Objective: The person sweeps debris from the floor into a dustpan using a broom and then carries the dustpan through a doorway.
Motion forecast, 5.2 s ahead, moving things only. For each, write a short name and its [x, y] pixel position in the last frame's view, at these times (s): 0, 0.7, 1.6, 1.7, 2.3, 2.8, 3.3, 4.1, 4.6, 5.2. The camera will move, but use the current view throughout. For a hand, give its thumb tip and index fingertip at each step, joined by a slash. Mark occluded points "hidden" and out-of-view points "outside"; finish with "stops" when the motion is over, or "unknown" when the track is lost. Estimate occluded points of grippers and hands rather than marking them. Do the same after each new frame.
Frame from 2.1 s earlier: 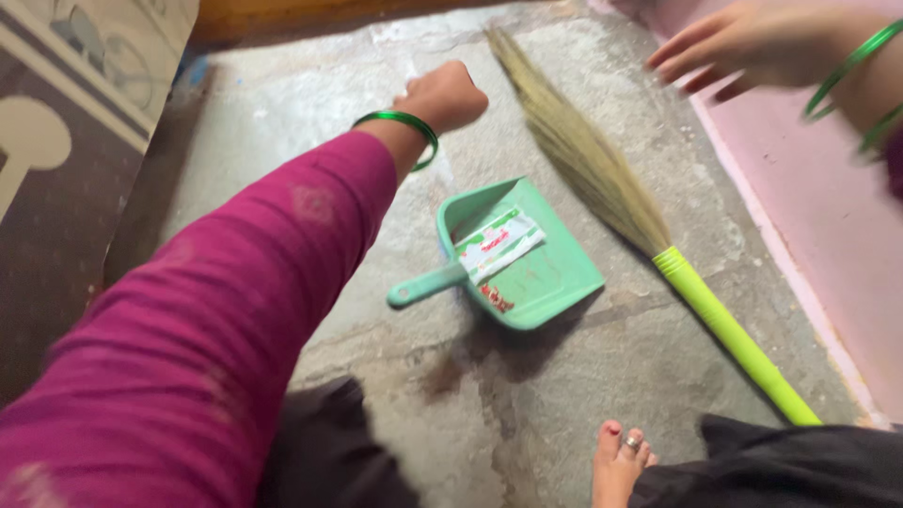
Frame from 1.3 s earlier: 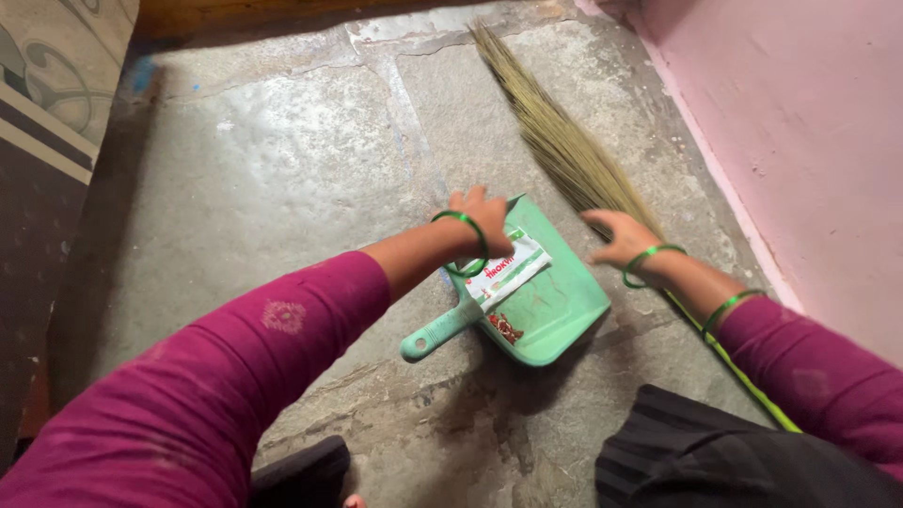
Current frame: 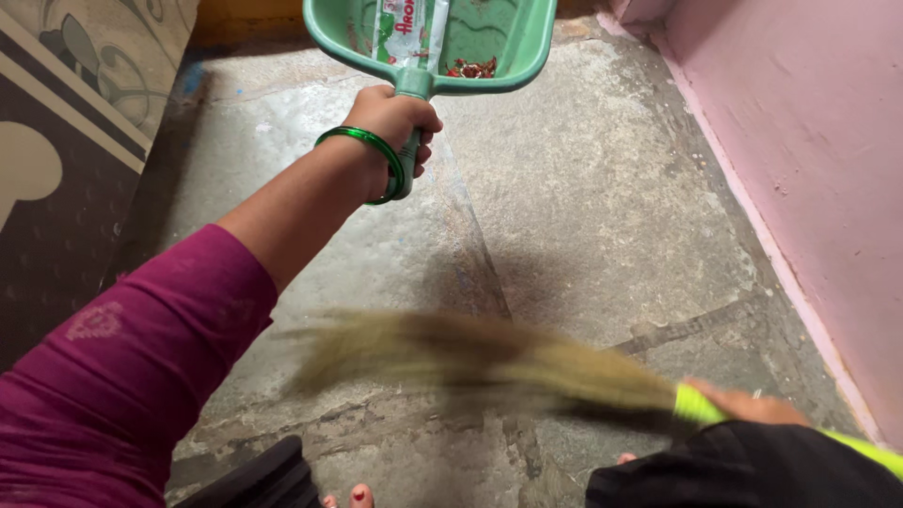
green plastic dustpan: [426, 40] [431, 36] [452, 37] [454, 40] [476, 29] outside [471, 3] [406, 65] [415, 62] outside
grass broom with lime-green handle: [649, 392] [785, 243] [623, 200] [611, 179] [579, 200] [502, 350] [543, 86] [713, 51] [628, 150] [593, 67]
left hand: [435, 122]/[422, 117] [434, 112]/[423, 112] [457, 105]/[448, 104] [457, 105]/[447, 103] [468, 125]/[459, 120] [487, 77]/[481, 82] [462, 78]/[453, 81] [412, 138]/[405, 142] [428, 141]/[418, 140] [447, 128]/[429, 121]
right hand: [709, 383]/[718, 339] [757, 311]/[799, 270] [625, 248]/[646, 201] [611, 235]/[631, 188] [649, 358]/[667, 338] [672, 401]/[674, 367] [654, 203]/[673, 177] [799, 215]/[814, 195] [670, 312]/[687, 282] [669, 212]/[661, 207]

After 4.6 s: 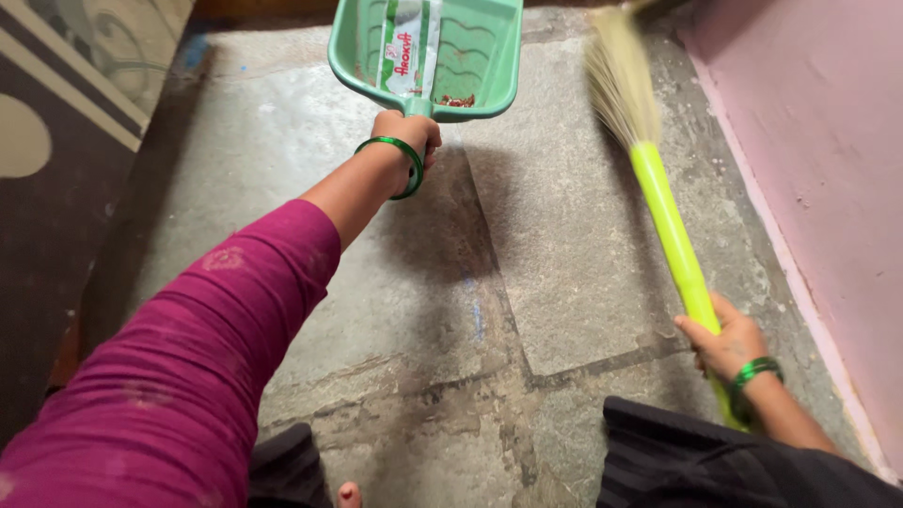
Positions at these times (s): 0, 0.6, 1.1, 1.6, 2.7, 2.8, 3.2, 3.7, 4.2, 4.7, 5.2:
green plastic dustpan: [426, 51] outside outside hidden hidden hidden hidden hidden hidden hidden outside
grass broom with lime-green handle: [643, 152] [613, 45] [736, 109] outside outside outside outside outside outside hidden outside
left hand: [436, 136]/[425, 135] [457, 124]/[438, 116] outside unknown
right hand: [679, 326]/[698, 294] [687, 224]/[678, 217] [897, 362]/[893, 381] outside outside unknown

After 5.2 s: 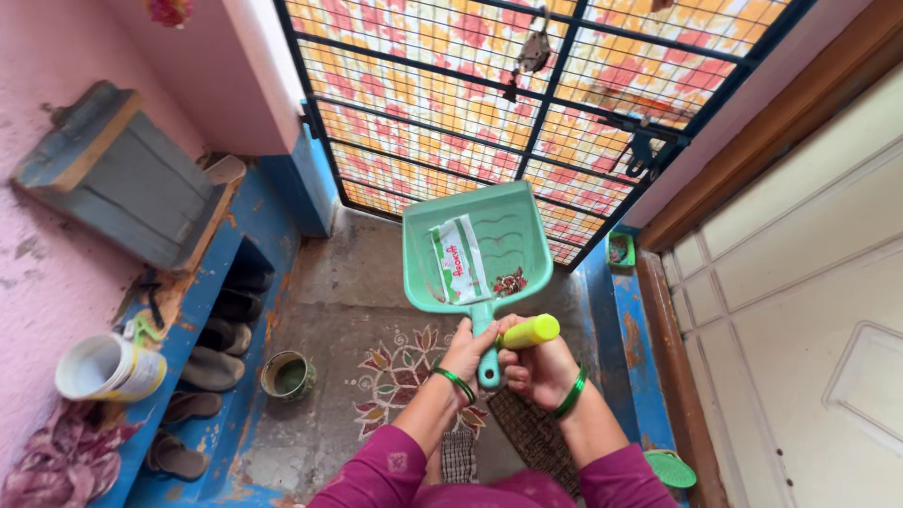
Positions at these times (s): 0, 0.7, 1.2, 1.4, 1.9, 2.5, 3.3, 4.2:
green plastic dustpan: [476, 248] [496, 146] [482, 86] [475, 78] [463, 78] [474, 75] [487, 66] [489, 66]
grass broom with lime-green handle: [514, 336] [531, 203] [527, 139] [519, 133] [507, 133] [526, 126] stops
metal grille gate with floral cloth: [515, 106] [515, 106] [537, 56] [538, 67] [529, 67] [546, 48] [545, 76] [553, 68]
left hand: [494, 324]/[491, 324] [522, 190]/[516, 193] [515, 132]/[507, 137] [505, 124]/[500, 131] [491, 126]/[488, 133] [510, 121]/[502, 128] [519, 113]/[513, 117] [522, 113]/[513, 117]
right hand: [516, 321]/[507, 332] [582, 139]/[580, 128] [580, 87]/[604, 39] [574, 95]/[599, 48] [576, 90]/[600, 46] [570, 91]/[597, 43] [635, 137]/[645, 148] [638, 138]/[645, 154]

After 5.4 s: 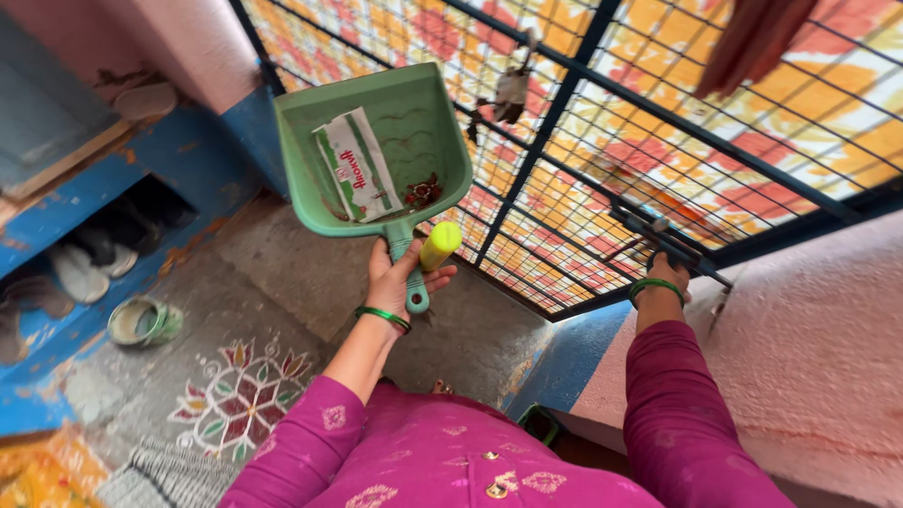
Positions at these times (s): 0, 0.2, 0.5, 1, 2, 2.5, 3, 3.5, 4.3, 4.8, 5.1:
green plastic dustpan: [372, 152] [332, 166] [237, 202] outside outside outside outside outside outside outside outside
grass broom with lime-green handle: [437, 248] [408, 258] [337, 276] [228, 368] outside outside outside outside [93, 481] outside [198, 449]
metal grille gate with floral cloth: [550, 134] outside stops
left hand: [417, 238]/[414, 235] [384, 251]/[382, 248] [307, 278]/[307, 276] [51, 420]/[63, 398] outside outside outside outside outside outside outside
right hand: [666, 247]/[665, 255] [581, 252]/[600, 254] [369, 290]/[364, 291] [198, 362]/[195, 366] outside outside outside outside [196, 489]/[185, 465] outside/[256, 504] [289, 506]/[298, 470]

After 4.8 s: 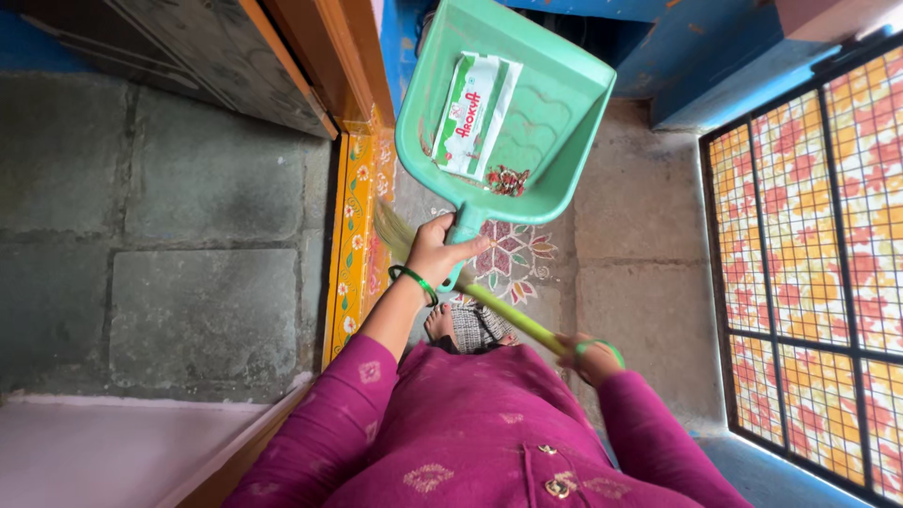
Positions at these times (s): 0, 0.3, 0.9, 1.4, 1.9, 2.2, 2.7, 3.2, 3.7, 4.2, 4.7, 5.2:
green plastic dustpan: [501, 116] [488, 169] [471, 162] [453, 152] [390, 167] [358, 158] [341, 176] [332, 175] [342, 161] [363, 173] [361, 173] [365, 164]
grass broom with lime-green handle: [477, 291] [568, 273] [529, 291] [468, 287] [458, 246] [457, 230] [450, 217] [434, 171] [452, 194] [458, 169] [455, 165] [462, 228]
left hand: [487, 242]/[480, 231] [480, 262]/[476, 261] [466, 276]/[464, 268] [459, 261]/[457, 254] [410, 260]/[409, 255] [393, 257]/[393, 252] [384, 270]/[383, 264] [377, 273]/[378, 266] [387, 260]/[384, 255] [398, 272]/[396, 265] [396, 274]/[393, 267] [400, 266]/[397, 258]
right hand: [560, 360]/[561, 342] [609, 380]/[622, 362] [597, 373]/[601, 362] [521, 346]/[525, 331] [475, 291]/[487, 290] [463, 268]/[478, 271] [458, 237]/[459, 245] [449, 221]/[459, 218] [471, 248]/[473, 236] [465, 219]/[469, 225] [468, 199]/[470, 204] [468, 269]/[469, 264]

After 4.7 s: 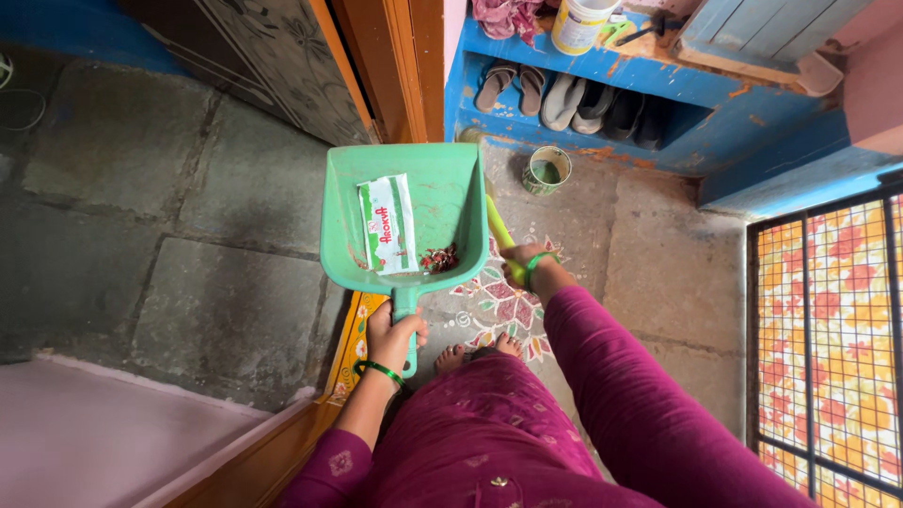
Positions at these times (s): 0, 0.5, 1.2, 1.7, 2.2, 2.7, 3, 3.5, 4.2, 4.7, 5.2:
green plastic dustpan: [405, 217] [410, 210] [420, 224] [431, 229] [457, 217] [501, 226] [543, 219] [573, 220] [593, 204] [563, 215] [542, 221]
grass broom with lime-green handle: [495, 219] [492, 283] [516, 274] [555, 292] [509, 309] [636, 287] [582, 294] [666, 262] [725, 265] [608, 226] [616, 233]
left hand: [419, 319]/[418, 311] [425, 312]/[424, 304] [430, 323]/[429, 314] [436, 325]/[435, 317] [456, 314]/[456, 308] [498, 320]/[498, 313] [542, 316]/[540, 309] [579, 313]/[575, 307] [601, 303]/[595, 296] [577, 315]/[573, 308] [561, 321]/[554, 311]
right hand: [502, 253]/[504, 258] [491, 325]/[493, 319] [535, 396]/[535, 387] [574, 374]/[573, 380] [545, 398]/[546, 396] [630, 408]/[629, 411] [613, 369]/[613, 374] [670, 380]/[667, 381] [711, 365]/[710, 364] [636, 320]/[633, 306] [626, 299]/[621, 305]

